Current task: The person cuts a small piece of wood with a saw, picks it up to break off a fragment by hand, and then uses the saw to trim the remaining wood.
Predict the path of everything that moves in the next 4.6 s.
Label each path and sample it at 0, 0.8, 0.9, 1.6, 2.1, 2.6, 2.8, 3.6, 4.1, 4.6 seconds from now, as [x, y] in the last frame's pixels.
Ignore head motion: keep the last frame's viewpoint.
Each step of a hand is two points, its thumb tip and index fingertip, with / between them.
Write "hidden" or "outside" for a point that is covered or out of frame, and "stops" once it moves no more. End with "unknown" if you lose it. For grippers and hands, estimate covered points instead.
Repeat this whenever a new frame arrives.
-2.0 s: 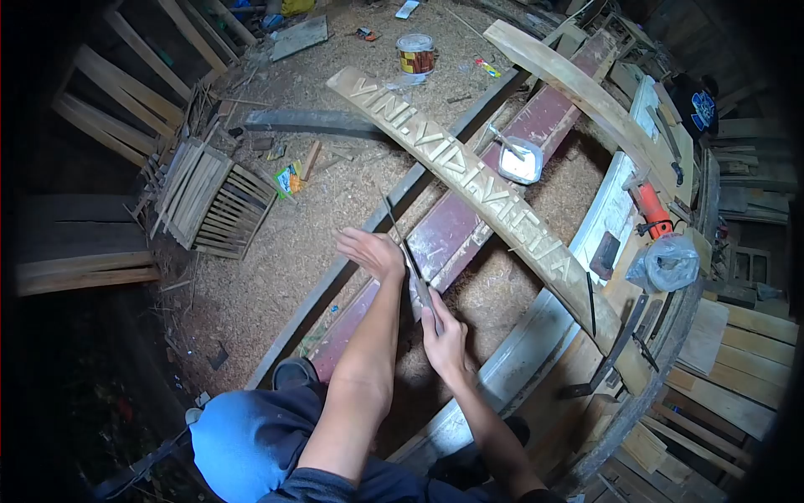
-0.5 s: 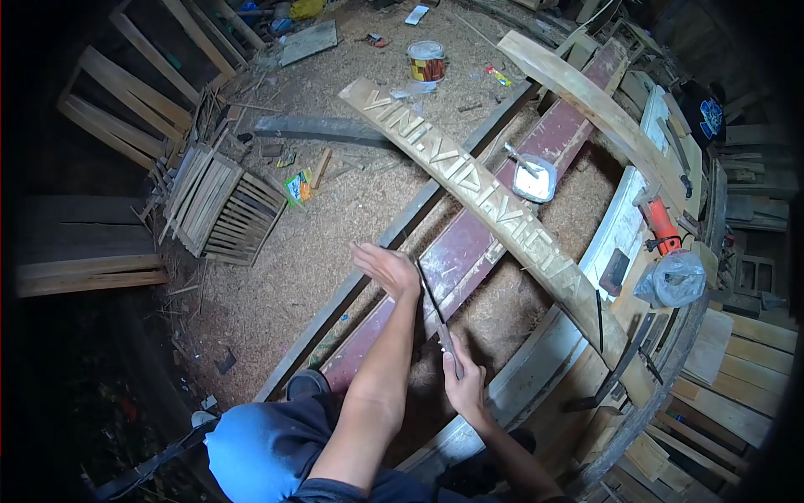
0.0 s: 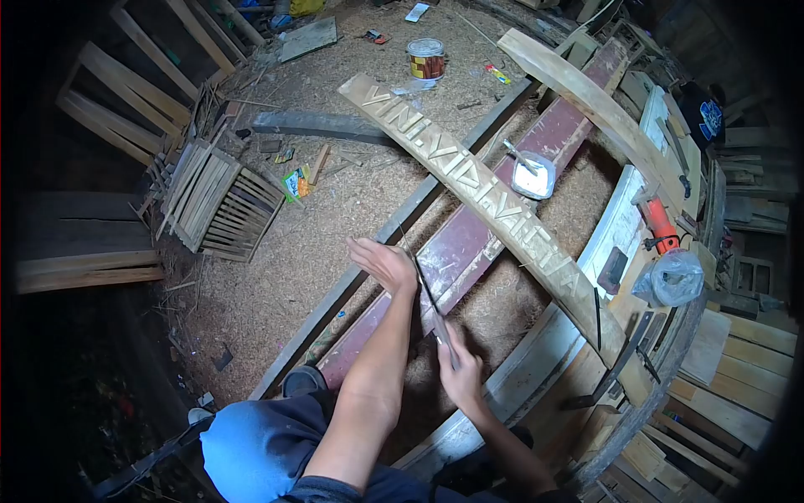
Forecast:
hand saw with wooden handle: [433, 306] [428, 289] [437, 310] [427, 291] [435, 311] [431, 296] [429, 296] [441, 315] [442, 313] [421, 312]

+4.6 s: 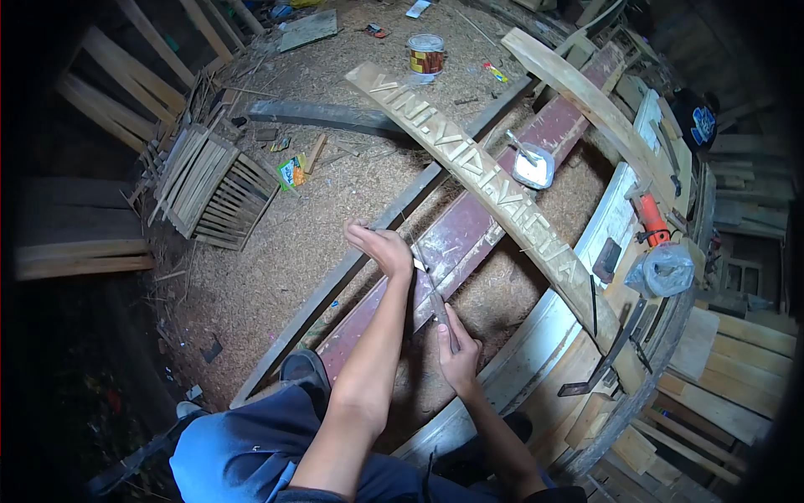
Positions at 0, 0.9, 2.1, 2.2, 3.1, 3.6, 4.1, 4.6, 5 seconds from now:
hand saw with wooden handle: [433, 287] [393, 245] [392, 267] stops
thin pale wooden strip: [392, 248] [257, 244] [195, 324] [189, 336] [311, 348] [300, 334] [347, 321] [365, 283] [367, 285]
left hand: [378, 231]/[365, 221] [236, 220]/[210, 223] [182, 278]/[137, 288] [174, 279]/[128, 291] [261, 298]/[184, 259] [248, 301]/[183, 238] [273, 250]/[218, 202] [300, 209]/[327, 152] [317, 204]/[351, 171]
right hand: [441, 325]/[449, 302] [415, 299]/[424, 275] [389, 336]/[398, 296] [345, 399]/[344, 349] [450, 429]/[459, 407] [440, 421]/[452, 420] [468, 408]/[482, 379] [473, 382]/[471, 363] [464, 387]/[442, 391]

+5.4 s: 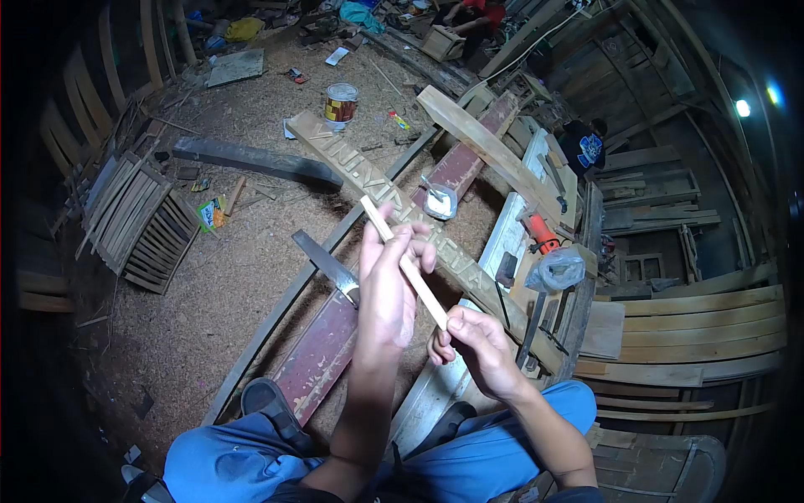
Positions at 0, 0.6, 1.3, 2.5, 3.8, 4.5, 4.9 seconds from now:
hand saw with wooden handle: [342, 279] [342, 279] [342, 279] [350, 287] [359, 311] [353, 316] [344, 312]
thin pale wooden strip: [406, 264] [472, 275] [495, 307] [312, 288] [327, 313] [329, 306] [327, 306]
left hand: [407, 225]/[404, 201] [511, 314]/[515, 295] [503, 341]/[509, 326] [325, 262]/[319, 259] [330, 306]/[323, 303] [336, 310]/[323, 300] [332, 310]/[320, 294]
right hand: [454, 316]/[444, 339] [536, 298]/[521, 331] [503, 339]/[524, 327] [378, 339]/[381, 303] [385, 315]/[386, 304] [373, 314]/[373, 304] [368, 316]/[369, 305]

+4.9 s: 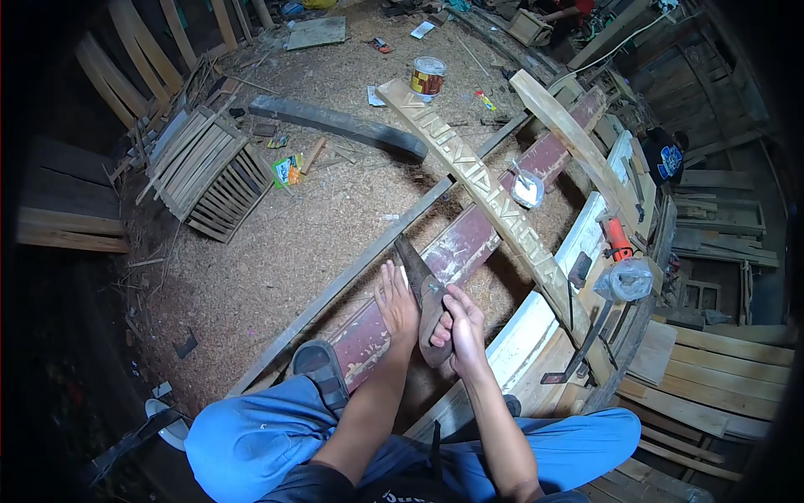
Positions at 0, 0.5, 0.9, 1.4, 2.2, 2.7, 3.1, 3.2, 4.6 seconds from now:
hand saw with wooden handle: [425, 287] [417, 281] [423, 275] [442, 269] [433, 278] [436, 277] [436, 280] [434, 280] [422, 288]
thin pale wooden strip: [402, 277] [403, 277] [404, 277] [400, 274] [402, 274] [411, 267] [401, 277] [392, 282] [384, 273]
left hand: [406, 282]/[397, 263] [409, 285]/[397, 264] [414, 286]/[398, 265] [416, 266]/[413, 255] [423, 271]/[419, 265] [427, 269]/[421, 259] [420, 265]/[415, 255] [420, 266]/[414, 256] [409, 282]/[408, 271]
right hand: [447, 295]/[448, 284] [432, 296]/[439, 281] [436, 287]/[444, 272] [451, 294]/[460, 279] [434, 316]/[446, 298] [438, 309]/[446, 295] [438, 313]/[446, 299] [437, 313]/[446, 299] [437, 323]/[441, 302]

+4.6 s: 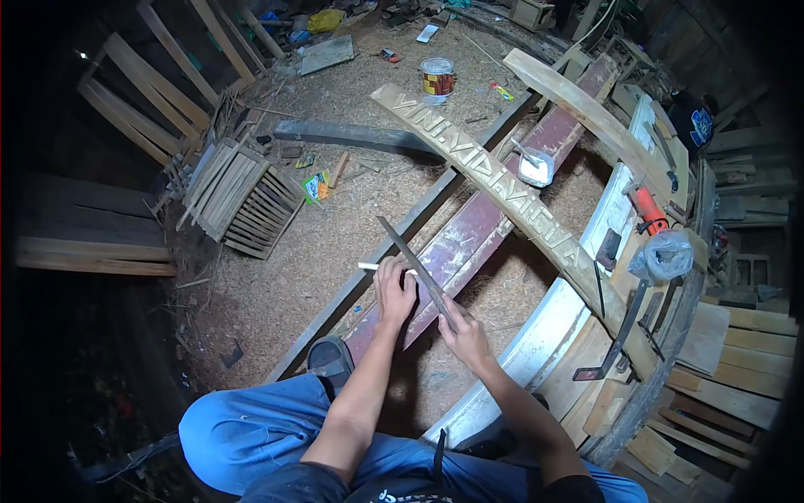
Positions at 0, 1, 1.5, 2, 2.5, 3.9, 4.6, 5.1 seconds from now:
hand saw with wooden handle: [427, 280] [427, 273] [440, 295] [430, 273] [428, 277] [425, 266] [435, 283] [428, 266]
thin pale wooden strip: [387, 268] [398, 262] [404, 259] [403, 260] [400, 257] hidden hidden [402, 260]
left hand: [413, 275]/[412, 264] [392, 236]/[374, 223] stops
right hand: [442, 316]/[445, 293] [433, 308]/[443, 290] [450, 332]/[458, 312] [440, 304]/[448, 285] [435, 308]/[442, 288] [438, 294]/[440, 279] [451, 321]/[456, 304] [441, 293]/[447, 281]

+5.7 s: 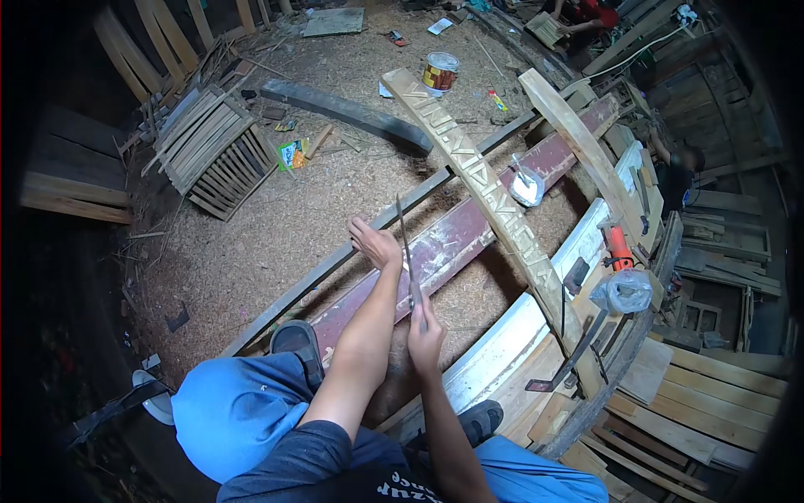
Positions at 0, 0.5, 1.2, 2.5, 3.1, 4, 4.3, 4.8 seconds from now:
hand saw with wooden handle: [412, 275] [417, 272] [413, 264] [417, 275] [410, 264] [423, 288] [413, 261] [411, 269]
right hand: [420, 301]/[421, 289] [425, 302]/[429, 289] [422, 297]/[425, 286] [424, 305]/[429, 292] [416, 295]/[420, 282] [425, 329]/[432, 315] [419, 293]/[423, 279] [416, 299]/[421, 290]

